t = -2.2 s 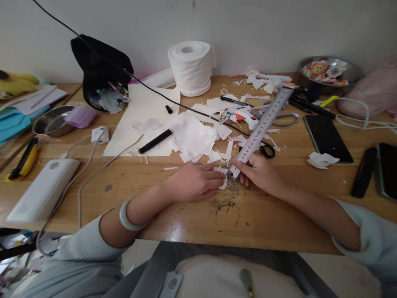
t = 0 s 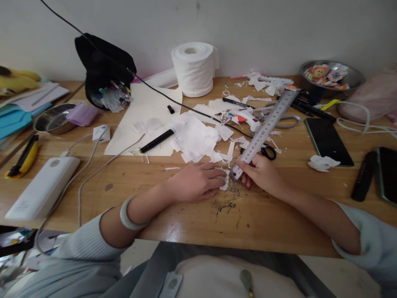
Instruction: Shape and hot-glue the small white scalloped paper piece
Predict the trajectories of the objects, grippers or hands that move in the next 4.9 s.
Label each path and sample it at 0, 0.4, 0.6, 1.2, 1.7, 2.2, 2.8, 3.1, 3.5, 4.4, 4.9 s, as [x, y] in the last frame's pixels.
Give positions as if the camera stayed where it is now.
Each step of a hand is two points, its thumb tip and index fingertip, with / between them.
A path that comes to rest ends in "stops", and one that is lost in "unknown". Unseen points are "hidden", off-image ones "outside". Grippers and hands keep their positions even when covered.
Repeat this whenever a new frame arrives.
left hand: [219, 190]/[221, 186] [219, 189]/[221, 186] [218, 189]/[221, 186] [219, 190]/[222, 186] [218, 190]/[222, 186] [218, 189]/[221, 186] [218, 189]/[221, 187] [218, 189]/[222, 186] [218, 190]/[220, 186] [214, 183]/[229, 177] [215, 184]/[229, 177]

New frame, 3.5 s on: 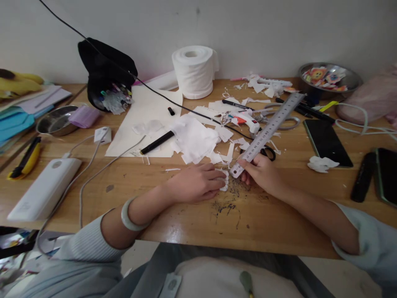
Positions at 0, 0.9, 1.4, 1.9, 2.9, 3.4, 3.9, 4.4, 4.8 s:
small white scalloped paper piece: [225, 180] [225, 174] [225, 173] stops
left hand: [218, 190]/[220, 187] [214, 184]/[229, 177] [215, 185]/[228, 177] [215, 185]/[229, 177] [214, 185]/[227, 179] stops

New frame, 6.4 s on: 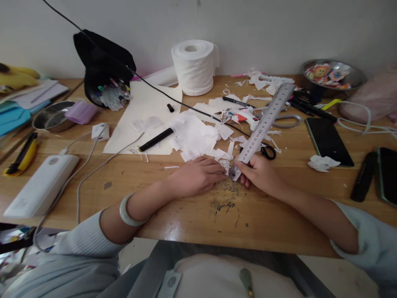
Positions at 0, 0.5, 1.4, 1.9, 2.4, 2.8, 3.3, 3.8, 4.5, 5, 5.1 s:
steel ruler: [262, 129] [263, 130] [304, 136] [292, 129] stops
white hot glue gun: [245, 117] [245, 117] [245, 117] [246, 114] [252, 99] [265, 138] [249, 156] stops
small white scalloped paper piece: [225, 167] [225, 167] [224, 169] [224, 169] [224, 168] [224, 174] stops
left hand: [218, 182]/[228, 180] [218, 182]/[226, 180] [218, 182]/[227, 180] [219, 183]/[224, 182] [221, 185]/[222, 182] [219, 188]/[219, 188] [219, 186]/[218, 187] stops
right hand: [233, 162]/[239, 170] [232, 163]/[240, 170] [292, 161]/[303, 169] [252, 112]/[262, 122] [257, 111]/[256, 110] [257, 152]/[264, 139] [255, 159]/[256, 153] stops

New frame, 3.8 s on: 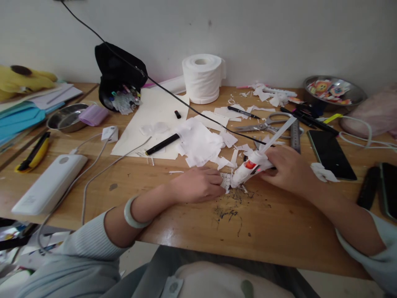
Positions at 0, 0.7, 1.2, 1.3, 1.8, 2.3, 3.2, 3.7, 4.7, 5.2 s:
white hot glue gun: [251, 166] [252, 168] [252, 167] [252, 166] [252, 164] [254, 163] [254, 161] stops
right hand: [259, 168]/[258, 162] [260, 168]/[256, 164] [260, 168]/[256, 163] [260, 168]/[257, 163] [259, 166]/[256, 161] [261, 165]/[258, 160] [261, 163]/[262, 157] [263, 161]/[263, 157] stops

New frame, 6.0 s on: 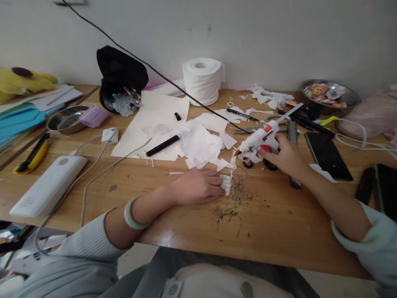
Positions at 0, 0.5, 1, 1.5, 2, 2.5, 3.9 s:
steel ruler: [293, 142] [293, 142] [311, 131] [339, 113] [280, 144] [273, 147] [269, 146]
white hot glue gun: [261, 139] [252, 131] [245, 128] stops
small white scalloped paper piece: [226, 184] [230, 191] [230, 193] [231, 200] stops
left hand: [221, 195]/[222, 196] [224, 198]/[226, 198] [224, 199]/[223, 200] [224, 207]/[222, 205] [225, 204]/[226, 203] stops
right hand: [258, 150]/[264, 141] [267, 139]/[268, 132] unknown

